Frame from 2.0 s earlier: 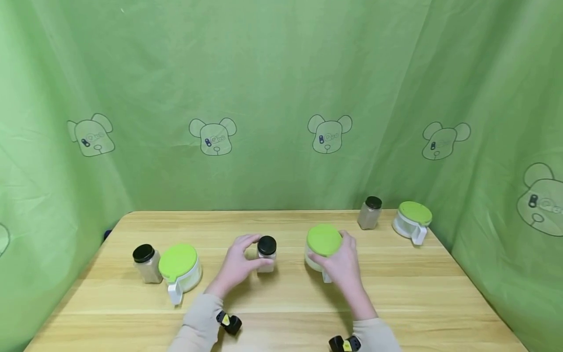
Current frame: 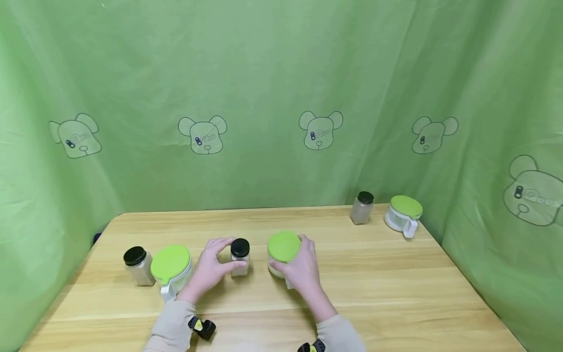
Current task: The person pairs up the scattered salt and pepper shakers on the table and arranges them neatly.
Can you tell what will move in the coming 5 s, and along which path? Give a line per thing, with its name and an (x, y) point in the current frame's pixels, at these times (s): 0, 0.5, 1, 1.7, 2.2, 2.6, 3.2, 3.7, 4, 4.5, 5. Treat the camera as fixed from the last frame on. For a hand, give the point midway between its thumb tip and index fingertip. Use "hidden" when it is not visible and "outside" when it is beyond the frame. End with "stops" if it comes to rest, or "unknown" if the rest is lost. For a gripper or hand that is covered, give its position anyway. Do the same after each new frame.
seasoning pot with green lid and white handle: (284, 253) (277, 254) (271, 254) (268, 254) stops
left hand: (256, 249) (255, 248) (255, 248) (254, 248) (252, 248) (251, 248) (249, 247) (249, 247) (251, 245) (249, 240) (252, 238)
right hand: (298, 248) (291, 248) (286, 249) (283, 251) (281, 251) (279, 252) (279, 251) (278, 251) (278, 248) (286, 237) (297, 233)

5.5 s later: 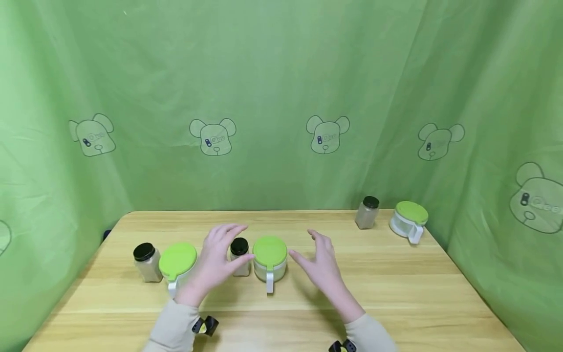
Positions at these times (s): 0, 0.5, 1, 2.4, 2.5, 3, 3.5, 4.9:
left hand: (266, 240) (275, 248) (291, 264) (341, 287) (346, 285) (360, 274) (370, 256) (387, 221)
right hand: (314, 239) (324, 245) (333, 242) (379, 222) (382, 221) (396, 218) (409, 216) (437, 219)

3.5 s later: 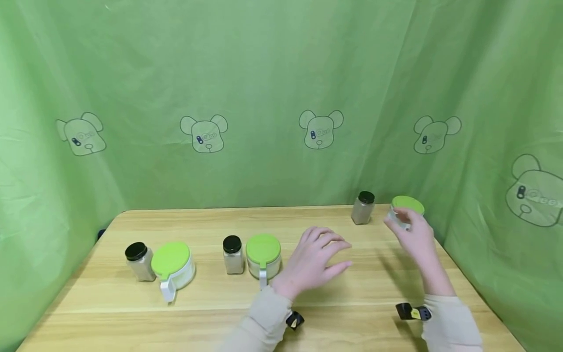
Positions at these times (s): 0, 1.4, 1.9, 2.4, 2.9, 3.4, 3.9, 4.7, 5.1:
left hand: (363, 253) (381, 217) (381, 209) (374, 201) (374, 201) (377, 202) (383, 203) (378, 202) (376, 202)
right hand: (403, 211) (433, 214) (432, 211) (430, 203) (423, 205) stops

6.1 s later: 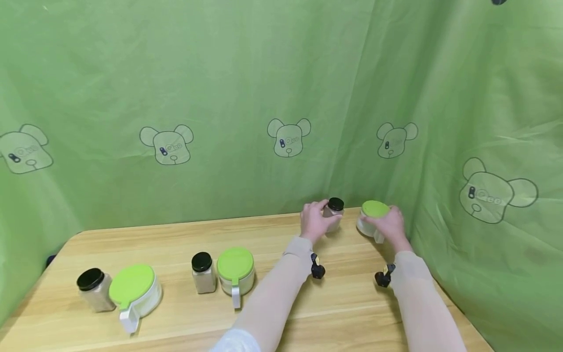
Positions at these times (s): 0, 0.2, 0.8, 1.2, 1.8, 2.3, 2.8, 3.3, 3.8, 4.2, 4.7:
glass shaker with black cap: (333, 212) (334, 212) (331, 215) (329, 220) (326, 225) (325, 228) (324, 231) (322, 236) (321, 239) (320, 243) (316, 247)
seasoning pot with green lid and white handle: (373, 217) (374, 217) (373, 217) (373, 222) (371, 225) (370, 228) (368, 232) (365, 235) (363, 238) (360, 240) (356, 243)
left hand: (347, 207) (348, 207) (344, 210) (343, 214) (341, 219) (339, 220) (337, 224) (335, 228) (335, 232) (334, 236) (330, 240)
right hand: (390, 211) (390, 211) (389, 211) (387, 216) (386, 219) (384, 223) (382, 224) unknown

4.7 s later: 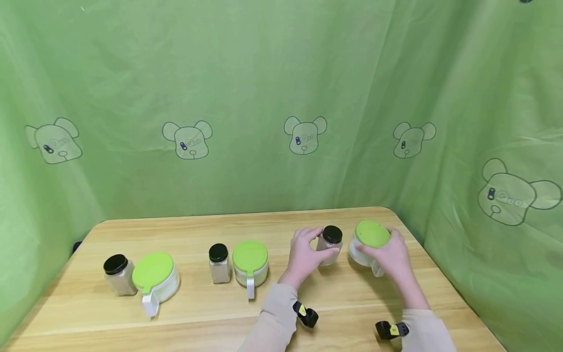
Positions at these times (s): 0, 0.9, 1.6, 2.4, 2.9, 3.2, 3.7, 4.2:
glass shaker with black cap: (330, 243) (322, 250) (318, 252) (314, 254) stops
seasoning pot with green lid and white handle: (369, 242) (362, 246) (355, 249) (347, 253) (346, 255) stops
left hand: (344, 237) (337, 242) (332, 244) (328, 245) stops
right hand: (384, 236) (376, 240) (370, 244) (363, 248) (361, 250) stops

